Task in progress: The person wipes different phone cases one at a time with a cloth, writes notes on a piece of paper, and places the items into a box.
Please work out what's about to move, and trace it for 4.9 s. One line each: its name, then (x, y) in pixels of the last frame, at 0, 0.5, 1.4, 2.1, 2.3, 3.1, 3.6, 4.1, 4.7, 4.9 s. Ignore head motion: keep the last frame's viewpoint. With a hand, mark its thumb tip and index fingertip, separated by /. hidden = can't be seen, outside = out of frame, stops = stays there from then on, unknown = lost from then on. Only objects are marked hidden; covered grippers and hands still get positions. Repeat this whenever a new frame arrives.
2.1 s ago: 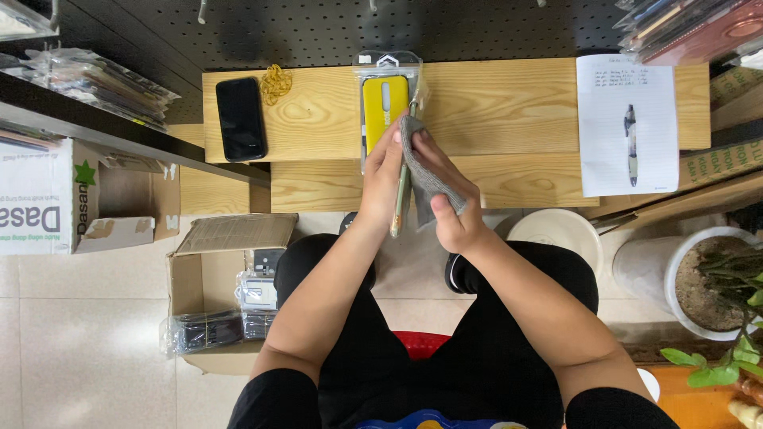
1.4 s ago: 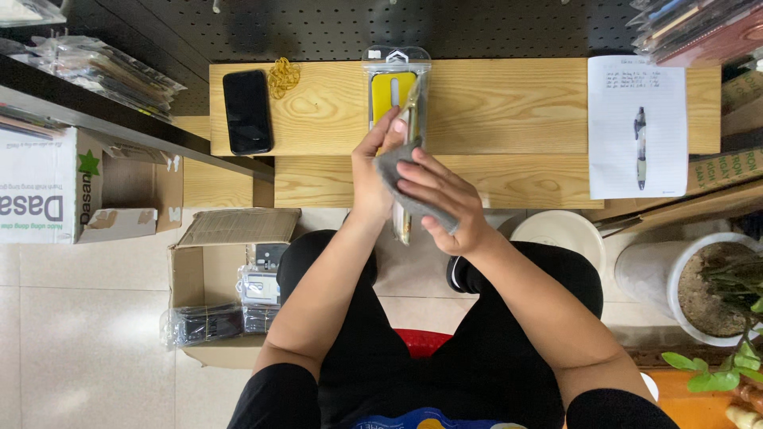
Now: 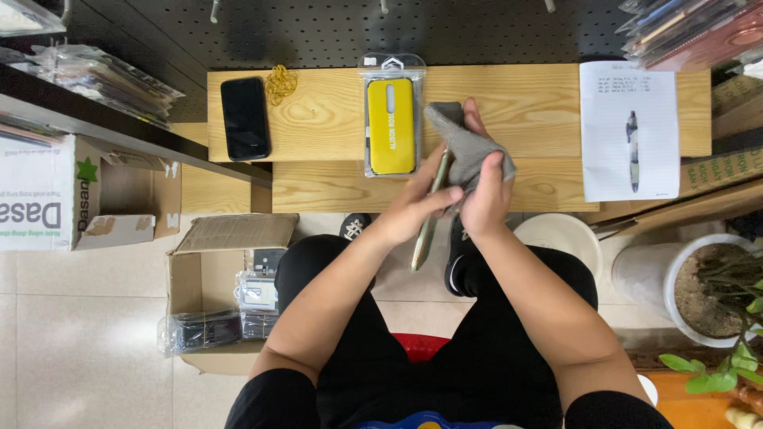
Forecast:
green phone case in clear plastic bag: (430, 209) (421, 217) (424, 192) (415, 238) (414, 239) (410, 198) (408, 211) (418, 226) (417, 237) (413, 238)
gray cleaning cloth: (467, 149) (441, 140) (464, 140) (435, 152) (432, 154) (471, 160) (441, 165) (444, 153) (437, 145) (432, 153)
left hand: (472, 192)/(457, 138) (425, 193)/(441, 157) (429, 183)/(422, 121) (431, 200)/(443, 155) (430, 204)/(443, 165) (411, 187)/(410, 117) (418, 193)/(409, 117) (427, 195)/(436, 129) (427, 198)/(436, 136) (432, 199)/(439, 146)
right hand: (498, 160)/(469, 121) (431, 185)/(419, 145) (472, 141)/(456, 161) (413, 216)/(395, 165) (415, 220)/(393, 176) (490, 157)/(466, 132) (450, 181)/(427, 162) (447, 212)/(428, 151) (428, 187)/(426, 141) (413, 207)/(403, 160)

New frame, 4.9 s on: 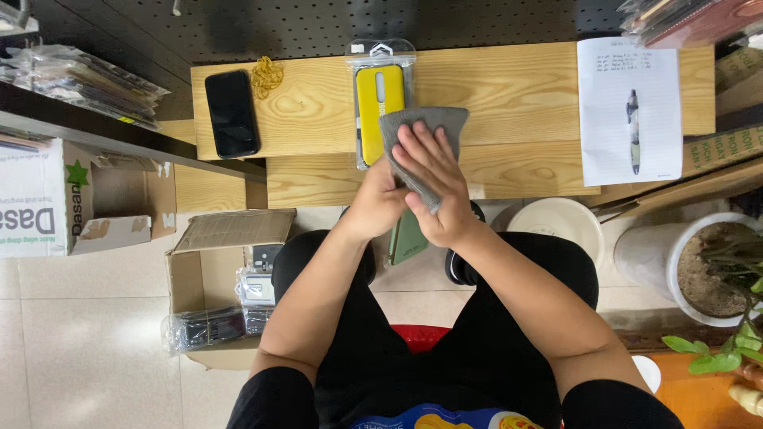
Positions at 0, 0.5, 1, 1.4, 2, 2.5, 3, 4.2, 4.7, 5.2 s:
green phone case in clear plastic bag: (408, 232) (400, 198) (407, 219) (399, 198) (411, 207) (425, 205) (417, 195) (352, 150) (371, 135) (390, 148)
gray cleaning cloth: (422, 145) (444, 144) (416, 153) (444, 155) (420, 156) (459, 133) (436, 147) (416, 174) (443, 142) (429, 157)
left hand: (426, 192)/(430, 138) (405, 187)/(391, 107) (422, 169)/(412, 112) (396, 185)/(390, 110) (409, 194)/(409, 119) (424, 205)/(433, 134) (413, 188)/(408, 118) (318, 135)/(295, 81) (373, 139)/(373, 128) (396, 152)/(391, 137)
right hand: (404, 202)/(392, 154) (452, 151)/(451, 128) (419, 197)/(394, 161) (455, 156)/(432, 135) (425, 180)/(419, 134) (474, 128)/(464, 98) (444, 157)/(432, 122) (407, 178)/(425, 202) (466, 146)/(455, 145) (420, 160)/(432, 116)

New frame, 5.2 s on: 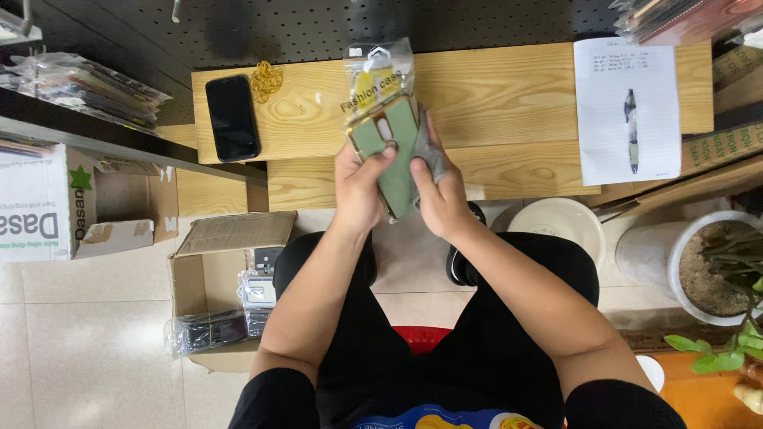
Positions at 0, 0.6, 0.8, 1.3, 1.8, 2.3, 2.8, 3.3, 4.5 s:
green phone case in clear plastic bag: (390, 149) (351, 131) (408, 186) (378, 112) (323, 118) (363, 111) (380, 123) (355, 116) (361, 109)
gray cleaning cloth: (429, 157) (439, 148) (438, 126) (392, 157) (370, 185) (432, 166) (460, 140) (418, 180) (379, 179)
left hand: (396, 153)/(390, 138) (323, 120)/(324, 104) (387, 141)/(408, 128) (346, 132)/(372, 122) (268, 108)/(292, 89) (394, 135)/(386, 113) (410, 149)/(406, 131) (384, 143)/(381, 131) (313, 134)/(388, 107)
right hand: (420, 160)/(431, 116) (458, 133)/(458, 141) (415, 195)/(406, 133) (367, 223)/(353, 181) (372, 239)/(353, 215) (462, 137)/(435, 126) (464, 140)/(453, 103) (436, 177)/(433, 140) (358, 254)/(340, 207)

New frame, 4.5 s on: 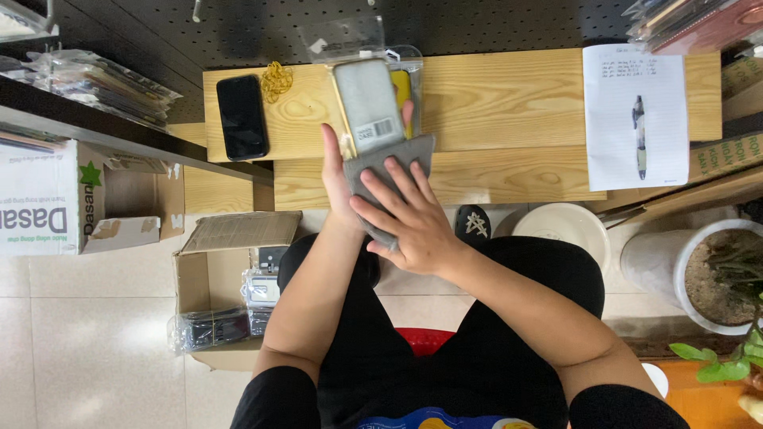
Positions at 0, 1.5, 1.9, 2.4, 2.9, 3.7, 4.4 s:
green phone case in clear plastic bag: (370, 110) (425, 209) (452, 181) (355, 119) (429, 164) (383, 133) (373, 117)
gray cleaning cloth: (387, 179) (451, 130) (495, 109) (411, 191) (476, 136) (427, 184) (384, 196)
left hand: (322, 134)/(397, 108) (428, 171)/(428, 123) (433, 201)/(451, 132) (319, 114)/(339, 91) (404, 140)/(407, 110) (345, 125)/(346, 87) (328, 120)/(330, 80)
right hand: (365, 253)/(348, 206) (434, 173)/(433, 123) (514, 117)/(496, 82) (417, 222)/(402, 178) (488, 162)/(477, 109) (428, 191)/(420, 150) (373, 246)/(366, 204)

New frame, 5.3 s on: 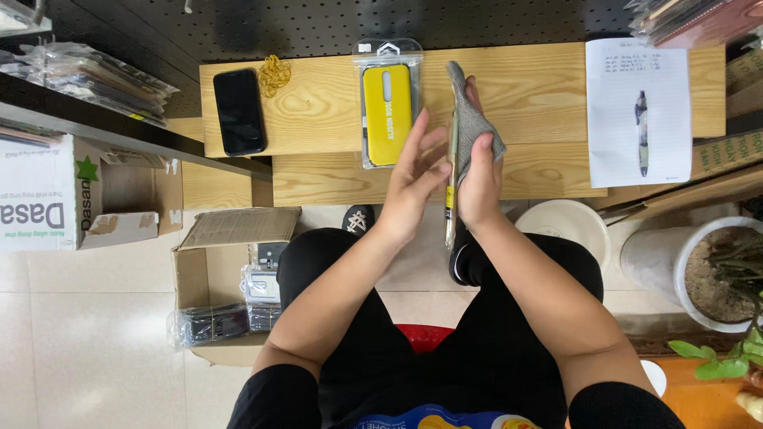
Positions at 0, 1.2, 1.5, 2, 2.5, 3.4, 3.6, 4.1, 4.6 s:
green phone case in clear plastic bag: (452, 185) (399, 142) (423, 190) (359, 132) (410, 162) (419, 198) (417, 180) (417, 201) (425, 207)
gray cleaning cloth: (471, 125) (413, 189) (447, 166) (406, 224) (443, 185) (428, 149) (438, 142) (435, 149) (444, 143)
left hand: (449, 172)/(425, 117) (393, 135)/(376, 99) (422, 153)/(420, 118) (340, 116)/(333, 93) (407, 149)/(378, 101) (429, 185)/(445, 163) (419, 181)/(445, 149) (430, 175)/(445, 167) (427, 194)/(439, 160)
right hand: (486, 141)/(470, 95) (430, 226)/(399, 176) (462, 186)/(439, 136) (424, 235)/(394, 195) (452, 192)/(428, 151) (424, 210)/(403, 162) (438, 198)/(419, 149) (431, 214)/(403, 173) (446, 202)/(421, 162)

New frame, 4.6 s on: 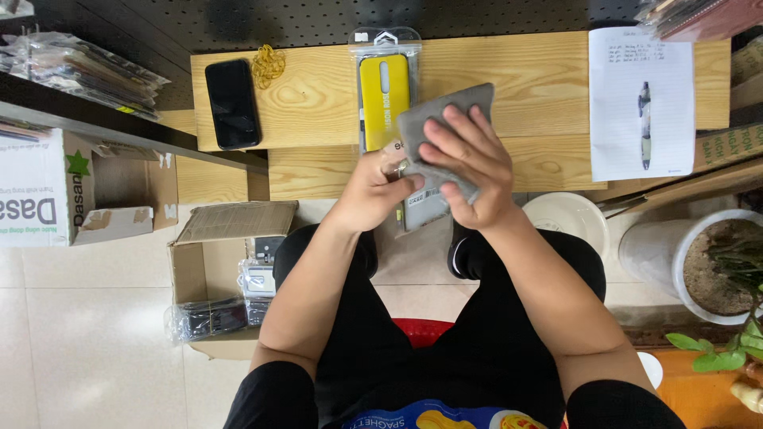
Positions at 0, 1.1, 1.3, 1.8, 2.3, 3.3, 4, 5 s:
green phone case in clear plastic bag: (423, 200) (424, 202) (421, 192) (420, 226) (418, 226) (416, 223) (413, 189) (436, 202)
gray cleaning cloth: (444, 133) (441, 157) (467, 143) (423, 132) (429, 130) (424, 129) (456, 139) (459, 131)
left hand: (426, 186)/(438, 151) (421, 183)/(425, 115) (420, 183)/(421, 112) (427, 189)/(436, 134) (429, 194)/(441, 148) (423, 186)/(433, 121) (407, 186)/(400, 96) (444, 192)/(447, 125)
right hand: (445, 195)/(420, 154) (448, 172)/(431, 150) (476, 134)/(456, 133) (411, 207)/(389, 146) (412, 192)/(398, 140) (413, 195)/(403, 135) (467, 146)/(447, 117) (480, 126)/(477, 129)

